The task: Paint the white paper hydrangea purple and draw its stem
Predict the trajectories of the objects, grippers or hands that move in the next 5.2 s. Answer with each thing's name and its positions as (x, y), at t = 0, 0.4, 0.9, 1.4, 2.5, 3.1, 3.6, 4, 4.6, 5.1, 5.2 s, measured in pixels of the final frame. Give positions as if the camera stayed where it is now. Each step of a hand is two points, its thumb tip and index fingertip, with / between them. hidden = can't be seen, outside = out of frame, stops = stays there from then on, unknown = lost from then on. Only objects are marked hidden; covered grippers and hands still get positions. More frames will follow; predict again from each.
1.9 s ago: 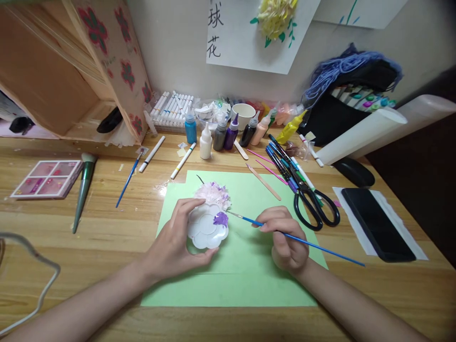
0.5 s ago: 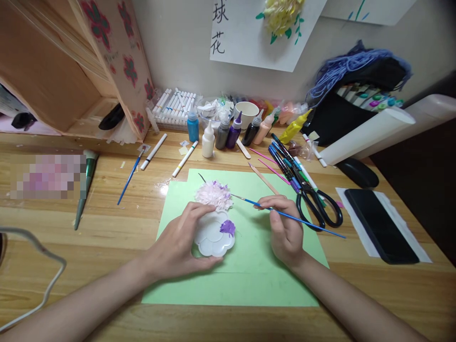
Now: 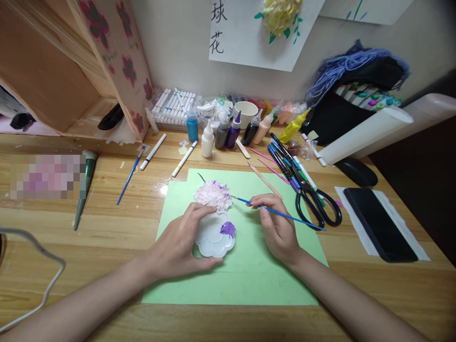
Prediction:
long blue paintbrush: (277, 213) (277, 214) (276, 214) (275, 212) (282, 208) (268, 180) (272, 181) (270, 179) (271, 179) (276, 180) (269, 180)
right hand: (262, 208)/(251, 206) (261, 209)/(249, 208) (260, 209)/(248, 207) (260, 208)/(248, 208) (270, 203)/(261, 205) (259, 180)/(259, 183) (261, 179)/(259, 184) stops

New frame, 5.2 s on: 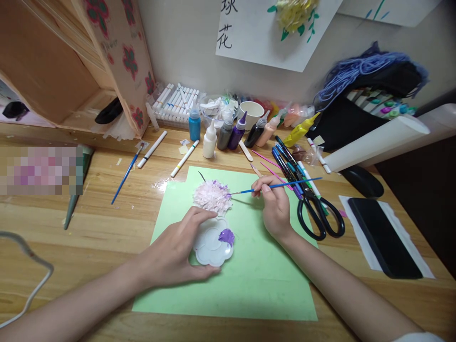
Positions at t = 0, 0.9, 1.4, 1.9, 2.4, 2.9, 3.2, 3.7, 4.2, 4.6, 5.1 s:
white flower-shaped paint palette: (214, 243) (213, 244) (204, 227) (205, 228) (205, 229) (212, 243) stops
long blue paintbrush: (274, 186) (278, 188) (284, 219) (280, 222) (284, 210) (282, 197) (280, 195) (280, 197) (281, 195) (288, 201) (280, 195)
left hand: (216, 267)/(219, 216) (214, 265)/(218, 216) (211, 242)/(202, 201) (211, 244)/(203, 201) (213, 246)/(204, 202) (214, 264)/(219, 218) (214, 265)/(218, 217) (214, 265)/(219, 216) stops
right hand: (265, 184)/(259, 190) (266, 185)/(259, 192) (267, 215)/(255, 221) (261, 218)/(249, 223) (273, 206)/(264, 210) (268, 194)/(261, 198) (267, 193)/(258, 196) (265, 193)/(257, 197) (268, 192)/(259, 196) (271, 195)/(263, 199) (266, 192)/(258, 197)

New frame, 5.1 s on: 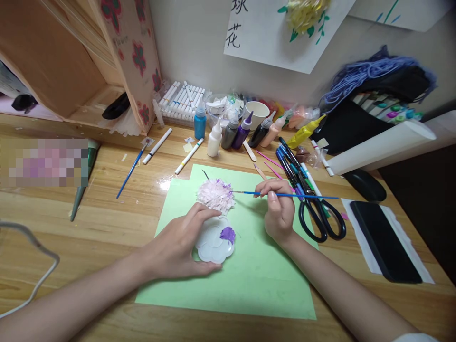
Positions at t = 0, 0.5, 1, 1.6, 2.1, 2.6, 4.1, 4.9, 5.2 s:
white flower-shaped paint palette: (215, 241) (215, 241) (215, 241) (215, 242) (215, 241) (210, 228) (215, 241) stops
long blue paintbrush: (284, 195) (265, 236) (263, 237) (269, 227) (272, 224) (298, 224) (291, 202) (278, 206) (282, 208)
left hand: (217, 264)/(222, 215) (217, 265)/(222, 216) (218, 264)/(223, 215) (216, 264)/(223, 215) (217, 263)/(223, 215) (215, 247)/(214, 204) (216, 263)/(221, 215) (215, 265)/(223, 217) (216, 264)/(224, 218)
right hand: (270, 192)/(262, 196) (251, 215)/(241, 218) (251, 217)/(240, 219) (256, 212)/(245, 215) (257, 211)/(247, 213) (274, 209)/(265, 211) (278, 196)/(269, 199) (260, 198)/(251, 204) (262, 200)/(252, 205)

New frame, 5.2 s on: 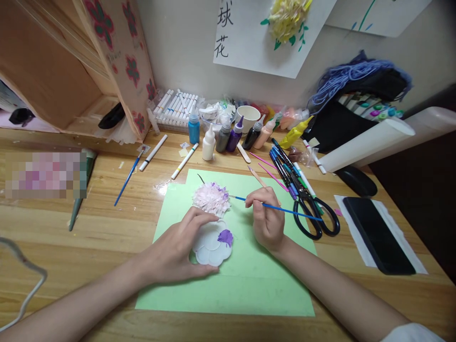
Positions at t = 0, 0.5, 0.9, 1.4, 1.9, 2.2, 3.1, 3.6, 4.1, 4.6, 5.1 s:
long blue paintbrush: (274, 208) (275, 209) (277, 210) (273, 209) (274, 210) (268, 208) (266, 213) (267, 213) (272, 217) (268, 226) (281, 205)
right hand: (255, 201)/(246, 207) (254, 202)/(246, 206) (256, 202)/(247, 208) (254, 202)/(246, 207) (254, 203)/(246, 207) (250, 201)/(243, 206) (247, 205)/(241, 209) (248, 204)/(242, 209) (251, 207)/(244, 210) (249, 209)/(241, 214) (265, 199)/(255, 205)

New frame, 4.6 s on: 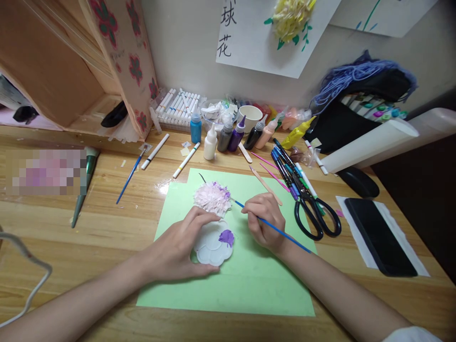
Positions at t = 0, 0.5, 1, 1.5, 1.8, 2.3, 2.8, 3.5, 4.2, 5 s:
white flower-shaped paint palette: (214, 244) (214, 246) (199, 222) (199, 224) (202, 227) (214, 247) stops
long blue paintbrush: (269, 225) (283, 204) (282, 238) (274, 254) (291, 256) (272, 214) (268, 212) (267, 216) (267, 215) (263, 217)
left hand: (215, 266)/(221, 219) (215, 270)/(221, 221) (205, 233)/(195, 199) (207, 235)/(197, 200) (210, 242)/(202, 202) (216, 271)/(222, 224) stops
right hand: (250, 209)/(243, 213) (267, 199)/(256, 204) (262, 229)/(253, 229) (253, 239)/(241, 241) (267, 240)/(256, 239) (255, 209)/(246, 210) (252, 208)/(243, 209) (248, 211)/(239, 212) stops

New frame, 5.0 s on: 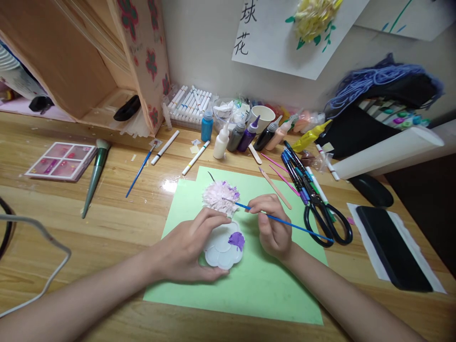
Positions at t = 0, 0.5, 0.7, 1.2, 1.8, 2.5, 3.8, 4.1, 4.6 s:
white flower-shaped paint palette: (224, 246) (223, 246) (223, 246) (224, 246) (224, 246) (224, 247) (224, 247) (219, 235) (218, 235)
long blue paintbrush: (276, 219) (277, 219) (281, 219) (279, 218) (282, 218) (274, 214) (275, 216) (310, 244) (301, 260)
left hand: (225, 271)/(233, 221) (225, 270)/(233, 222) (225, 271)/(233, 223) (224, 271)/(233, 222) (224, 272)/(233, 223) (225, 271)/(234, 222) (225, 270)/(234, 222) (225, 256)/(223, 207) (224, 255)/(222, 207)
right hand: (260, 212)/(250, 214) (261, 211)/(251, 213) (262, 212)/(252, 212) (262, 210)/(252, 212) (263, 211)/(254, 212) (260, 209)/(250, 210) (260, 211)/(250, 212) (285, 234)/(272, 236) (271, 249)/(260, 253)

